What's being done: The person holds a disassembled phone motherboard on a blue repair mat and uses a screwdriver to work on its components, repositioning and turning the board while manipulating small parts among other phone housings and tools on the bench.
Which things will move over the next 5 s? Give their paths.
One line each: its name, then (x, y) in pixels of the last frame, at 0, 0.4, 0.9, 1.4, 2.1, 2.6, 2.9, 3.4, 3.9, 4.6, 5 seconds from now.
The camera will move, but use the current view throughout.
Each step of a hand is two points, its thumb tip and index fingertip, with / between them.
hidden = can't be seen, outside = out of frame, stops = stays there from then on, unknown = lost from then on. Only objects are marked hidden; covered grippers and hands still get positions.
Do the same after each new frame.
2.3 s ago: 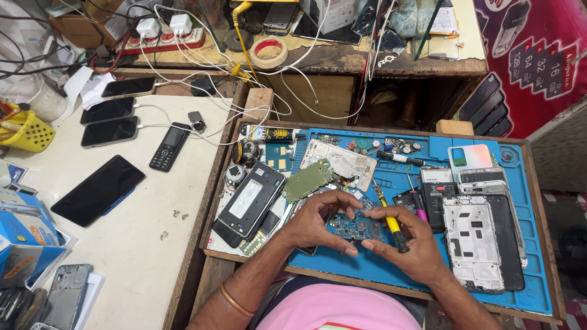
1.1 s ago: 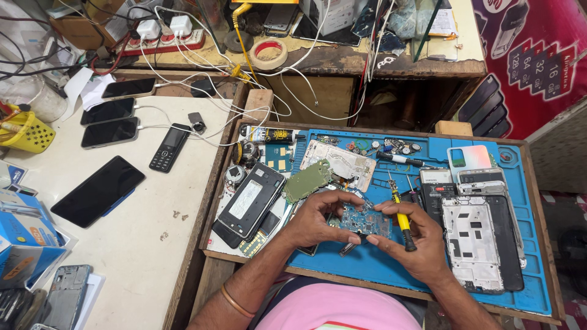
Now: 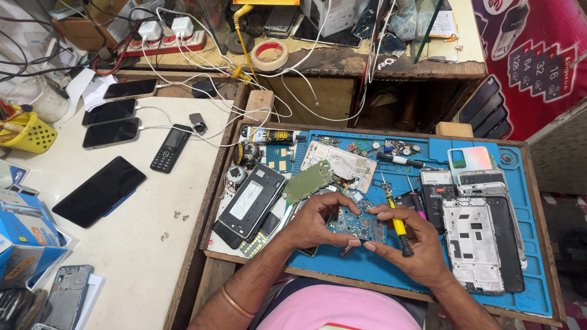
blue phone motherboard: (360, 225) (363, 223) (361, 220) (356, 220) (353, 219) (333, 208) (330, 215) (352, 198) (346, 209) (346, 207) (341, 211)
yellow and black screwdriver: (398, 223) (400, 221) (399, 220) (394, 220) (390, 219) (366, 206) (361, 212) (385, 203) (381, 207) (378, 204) (374, 206)
black keypad phone: (171, 148) (171, 148) (180, 136) (192, 126) (184, 113) stops
left hand: (353, 246)/(354, 216) (343, 240)/(351, 190) (197, 136)/(184, 117) (186, 104)/(159, 90) (145, 99)/(87, 113) (128, 83)/(77, 101) (133, 91)/(82, 94) (320, 120)/(317, 92) (346, 228)/(351, 185) (337, 223)/(338, 192) (335, 225)/(331, 195)
right hand: (373, 248)/(380, 219) (374, 246)/(383, 217) (374, 245)/(381, 217) (369, 245)/(377, 217) (367, 241)/(373, 215) (346, 229)/(353, 203) (341, 234)/(347, 209) (356, 214)/(370, 194) (359, 228)/(367, 205) (355, 225)/(364, 201) (352, 228)/(359, 202)

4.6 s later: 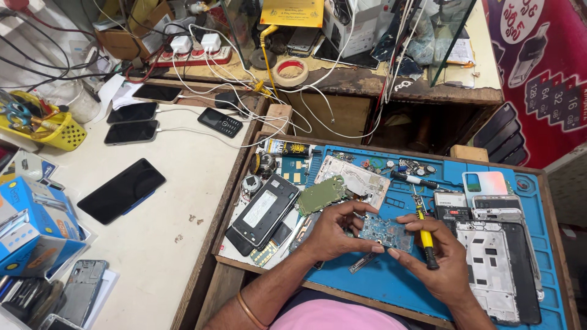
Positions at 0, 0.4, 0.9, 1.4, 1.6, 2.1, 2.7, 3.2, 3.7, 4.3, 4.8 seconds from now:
blue phone motherboard: (386, 234) (381, 238) (379, 239) stops
yellow and black screwdriver: (425, 234) (419, 235) (418, 237) stops
left hand: (377, 252)/(377, 216) (374, 253)/(369, 219) (376, 259)/(374, 223) (378, 265)/(371, 230) (379, 265)/(371, 232) (376, 264)/(371, 230) (369, 262)/(370, 229) stops
right hand: (396, 255)/(408, 229) (393, 258)/(402, 230) (391, 261)/(401, 233) stops

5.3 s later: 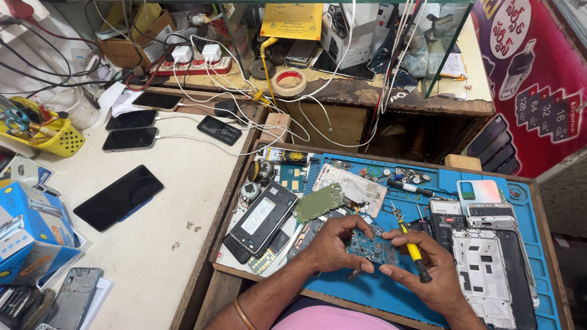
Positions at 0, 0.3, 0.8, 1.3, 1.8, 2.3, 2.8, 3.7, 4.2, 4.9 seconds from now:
left hand: (371, 272)/(368, 240) (372, 271)/(368, 240) (375, 262)/(369, 236) stops

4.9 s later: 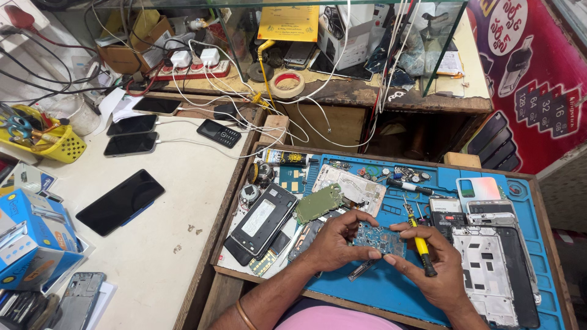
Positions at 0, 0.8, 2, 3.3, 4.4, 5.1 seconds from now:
blue phone motherboard: (379, 240) (373, 240) (363, 221) (364, 224) (369, 237) (373, 248)
yellow and black screwdriver: (419, 242) (415, 239) (429, 240) (409, 249) (415, 241) (404, 244)
left hand: (377, 258)/(374, 228) (374, 259)/(366, 227) (369, 239)/(357, 213) (369, 241)/(360, 214) (368, 256)/(365, 228) (371, 270)/(371, 237)
right hand: (393, 261)/(403, 238) (389, 260)/(397, 231) (415, 239)/(412, 223) (395, 248)/(392, 235) (388, 260)/(394, 230) (381, 272)/(383, 237)

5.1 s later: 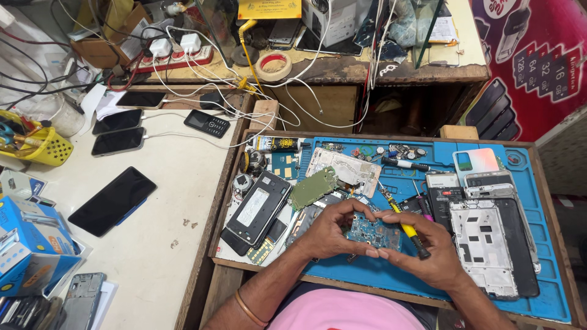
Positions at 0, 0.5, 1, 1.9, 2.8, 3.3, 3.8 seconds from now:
blue phone motherboard: (374, 232) (376, 224) (377, 226) (379, 228) (381, 221) (380, 219) (379, 225)
yellow and black screwdriver: (406, 226) (406, 221) (400, 223) (406, 219) (423, 210) (422, 207) (413, 212)
left hand: (373, 255)/(371, 222) (369, 236)/(374, 206) (366, 223)/(372, 209) (370, 242)/(377, 213) (372, 249)/(373, 213) (372, 250)/(366, 210) (368, 248)/(365, 216)
right hand: (384, 257)/(384, 220) (384, 242)/(385, 214) (380, 244)/(380, 219) (387, 243)/(389, 221) (396, 226)/(405, 206) (397, 224)/(405, 203) (394, 238)/(399, 210)

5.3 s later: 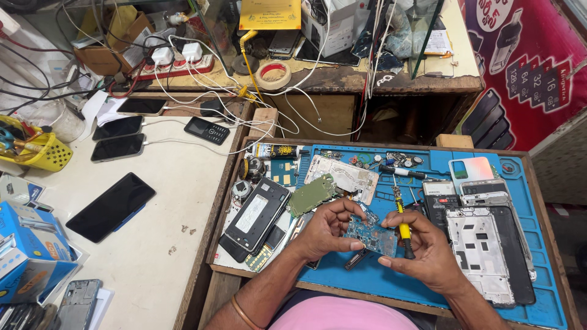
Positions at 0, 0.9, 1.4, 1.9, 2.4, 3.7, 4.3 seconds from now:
left hand: (358, 248)/(363, 217) (364, 258)/(366, 227) (364, 258)/(364, 227) (364, 257)/(364, 227) (364, 254)/(363, 223) (364, 234)/(372, 204) (361, 228)/(371, 206)
right hand: (385, 267)/(390, 226) (388, 268)/(391, 228) (388, 268)/(390, 229) (386, 267)/(390, 229) (388, 261)/(390, 224) (388, 253)/(386, 219) (386, 259)/(385, 222)

